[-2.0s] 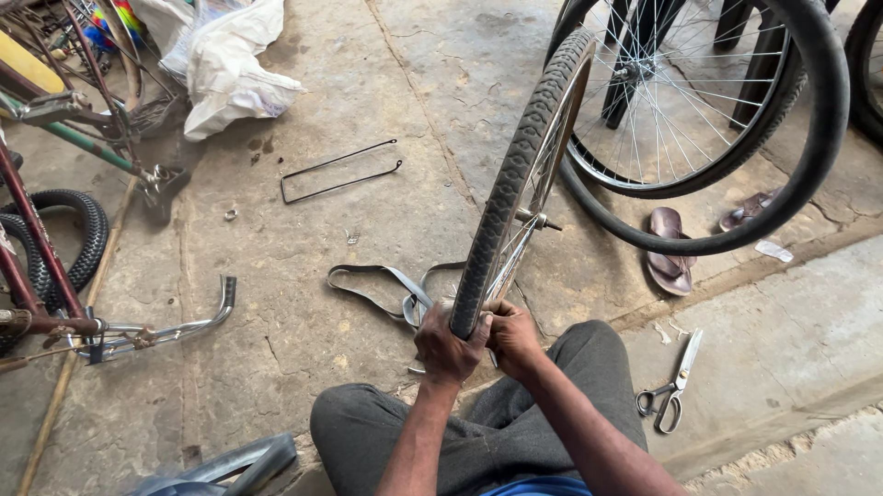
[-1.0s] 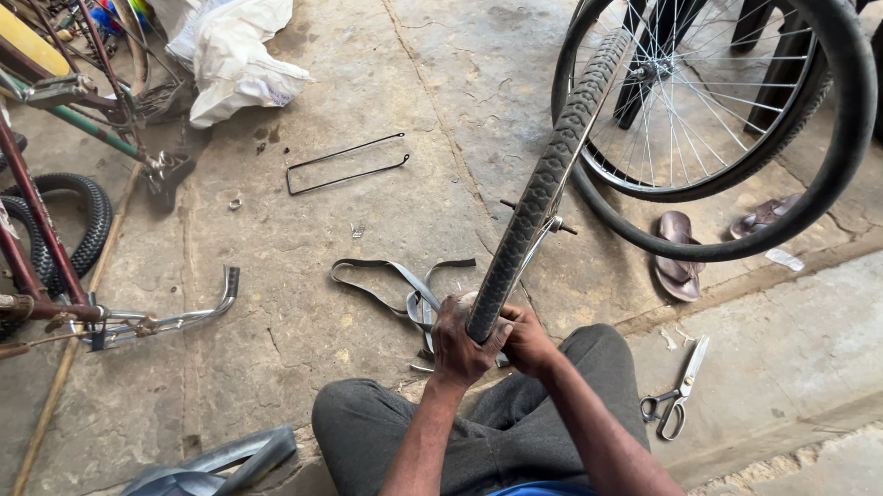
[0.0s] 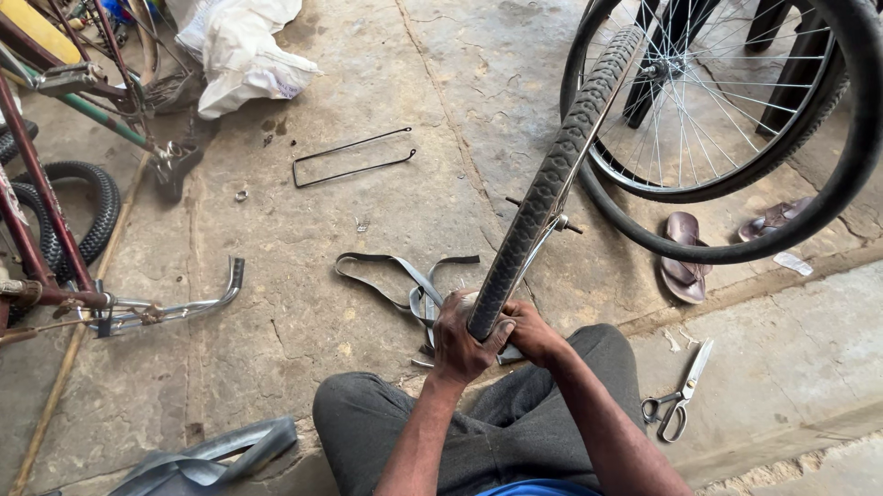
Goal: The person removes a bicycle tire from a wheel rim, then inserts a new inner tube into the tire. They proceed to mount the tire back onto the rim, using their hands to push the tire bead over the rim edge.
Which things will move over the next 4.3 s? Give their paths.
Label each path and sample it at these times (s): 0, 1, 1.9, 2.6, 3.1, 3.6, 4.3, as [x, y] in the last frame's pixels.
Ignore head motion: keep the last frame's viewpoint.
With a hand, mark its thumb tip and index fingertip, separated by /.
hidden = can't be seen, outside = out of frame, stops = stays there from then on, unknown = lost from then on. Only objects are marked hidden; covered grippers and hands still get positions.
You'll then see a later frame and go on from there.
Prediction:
bicycle wheel with rusty rim: [552, 193] [544, 191] [550, 194] [542, 188] [501, 198] [402, 203] [131, 260]
left hand: [513, 324]/[494, 307] [512, 320]/[492, 306] [513, 325]/[495, 312] [510, 324]/[494, 308] [471, 281]/[450, 270] [361, 238]/[349, 234] [45, 308]/[10, 317]
right hand: [485, 317]/[475, 320] [486, 317]/[477, 318] [495, 313]/[485, 325] [497, 324]/[483, 327] [455, 333]/[453, 349] [396, 352]/[403, 363] [344, 385]/[346, 383]

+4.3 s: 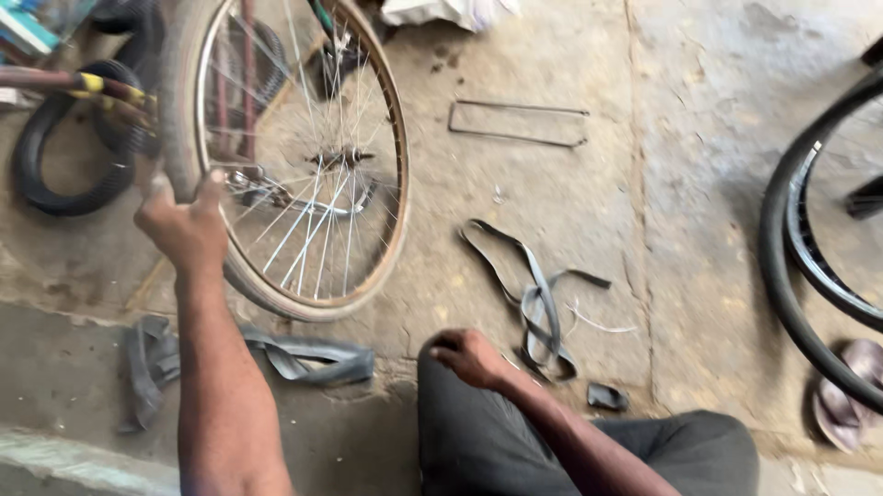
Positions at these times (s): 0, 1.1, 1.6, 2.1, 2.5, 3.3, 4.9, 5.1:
bicycle wheel with rusty rim: [297, 152] [292, 178] [305, 160] [278, 162] stops
bicycle wheel with silver rim: outside outside outside outside [834, 209] [694, 260] [577, 257] [576, 259]
black inner tube: outside outside outside outside outside outside [604, 278] [588, 279]
left hand: [216, 171]/[185, 167] [294, 236]/[261, 242] [394, 285]/[371, 281] [660, 192]/[655, 178] [804, 110]/[727, 133] [602, 264]/[600, 272] [416, 241]/[457, 248] [451, 241]/[453, 252]
right hand: [432, 350]/[431, 346] outside outside unknown

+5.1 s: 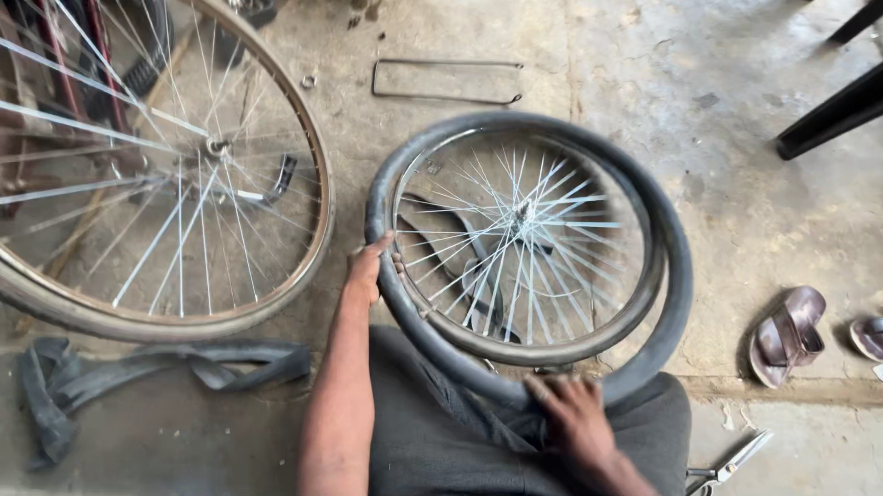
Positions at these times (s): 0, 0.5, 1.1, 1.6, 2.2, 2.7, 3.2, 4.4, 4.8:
black inner tube: [528, 262] [523, 224] [532, 200] [649, 194] [655, 210] [655, 212] [630, 216] [627, 210] [622, 207]
left hand: [386, 231]/[393, 241] [402, 262]/[402, 271] [472, 227]/[431, 200] [553, 303]/[499, 242] [563, 317]/[517, 252] [547, 321]/[501, 257] [537, 322]/[494, 258] [537, 317]/[495, 254] [536, 314]/[499, 254]
right hand: [551, 412]/[527, 375] [646, 282]/[666, 289] [497, 299]/[489, 293] [522, 285]/[510, 298] [535, 304]/[522, 310] [527, 307]/[522, 309] [511, 316]/[512, 309] [513, 307]/[510, 307] [519, 305]/[516, 299]

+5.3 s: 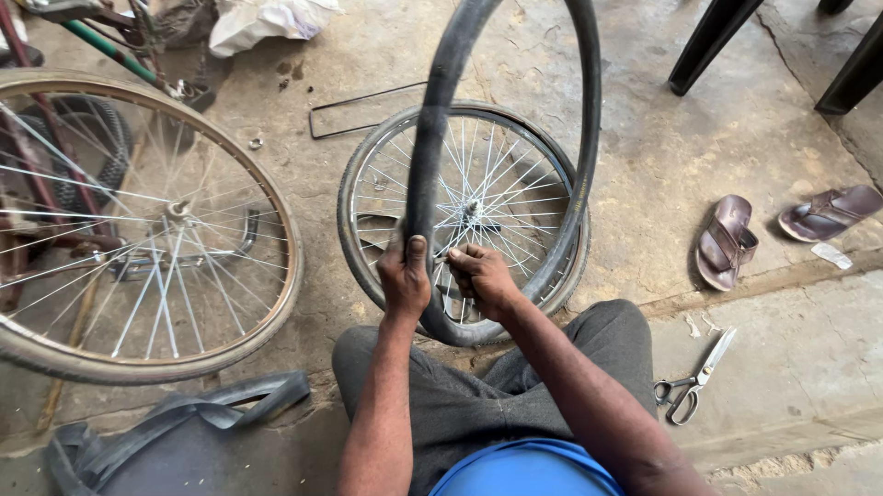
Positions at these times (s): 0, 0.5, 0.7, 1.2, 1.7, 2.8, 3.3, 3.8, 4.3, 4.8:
bicycle wheel with silver rim: [466, 218] [442, 223] [450, 225] [463, 220] [465, 232] [470, 224] [461, 199] [467, 203] [480, 214] [469, 214]
black inner tube: [504, 158] [438, 209] [448, 210] [467, 197] [481, 195] [468, 212] [455, 193] [472, 198] [477, 210] [471, 208]
small dark valve pin: [441, 258] [555, 230] [569, 232] [587, 230] stops
left hand: [410, 239]/[413, 215] [346, 263]/[342, 272] [356, 271]/[342, 277] [351, 257]/[322, 246] [361, 285]/[332, 274] [460, 343]/[459, 333] [442, 303]/[449, 290] [436, 315]/[439, 305] [456, 324]/[455, 323] [447, 331]/[445, 324]
right hand: [456, 249]/[455, 258] [569, 271]/[569, 260] [592, 251]/[598, 250] [619, 228]/[620, 237] [597, 180]/[604, 182] [489, 312]/[477, 307] [500, 300]/[491, 306] [486, 304]/[473, 308] [488, 329]/[481, 323] [463, 324]/[463, 323]

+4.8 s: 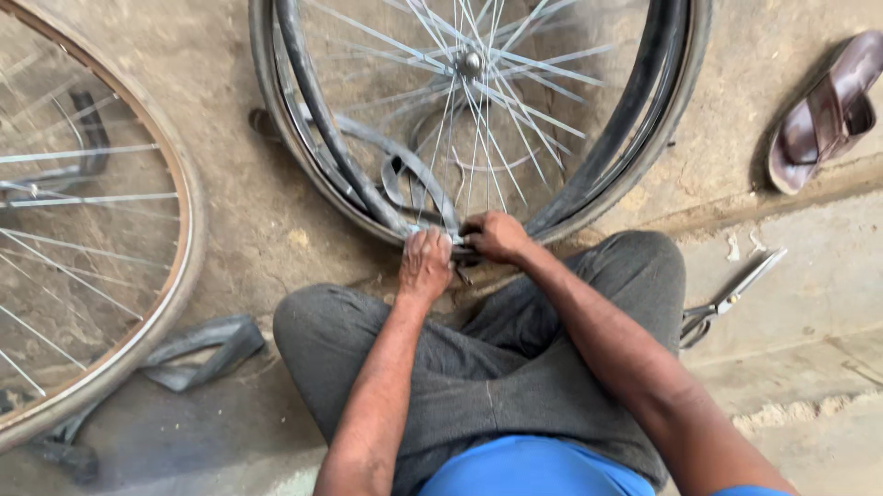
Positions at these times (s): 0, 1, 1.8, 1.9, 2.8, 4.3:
bicycle wheel with silver rim: [472, 63] [472, 76] [474, 69] [471, 69] [471, 63] [465, 80]
left hand: [446, 256]/[444, 250] [450, 255]/[447, 251] [448, 251]/[445, 250] [447, 254]/[445, 253] [442, 247]/[445, 238] [466, 250]/[466, 247]
right hand: [466, 242]/[466, 235] [451, 242]/[472, 230] [468, 268]/[465, 249] [474, 272]/[461, 252] [474, 265]/[471, 251] [472, 230]/[474, 225]

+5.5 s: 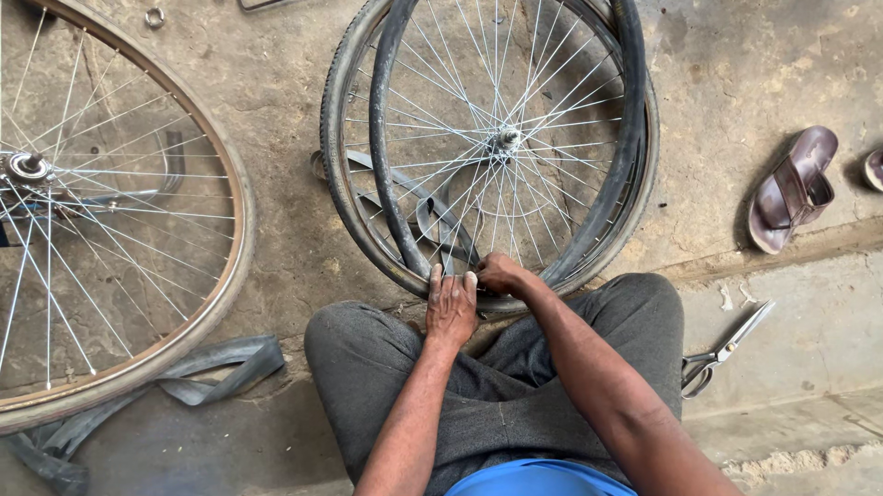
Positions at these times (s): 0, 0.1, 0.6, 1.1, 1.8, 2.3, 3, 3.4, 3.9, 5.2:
bicycle wheel with silver rim: [497, 142] [499, 140] [504, 126] [503, 119] [498, 120] [496, 123] [496, 118] [499, 119] [493, 110] [480, 100]
black inner tube: [508, 121] [508, 120] [515, 113] [517, 94] [511, 89] [506, 112] [506, 105] [509, 106] [508, 101] [500, 85]
left hand: [464, 295]/[467, 273] [462, 297]/[467, 265] [461, 271]/[470, 251] [469, 272]/[475, 239] [463, 267]/[470, 242] [473, 275]/[472, 267] [469, 266]/[470, 262] [470, 265]/[471, 262] [452, 264]/[449, 250] [414, 260]/[414, 234]
right hand: [477, 280]/[476, 280] [478, 277]/[475, 278] [475, 258]/[475, 258] [474, 252]/[474, 252] [475, 258]/[476, 249] [495, 267]/[490, 242] [484, 271]/[490, 236] [487, 269]/[488, 243] [497, 280]/[491, 248] [496, 268]/[468, 238]

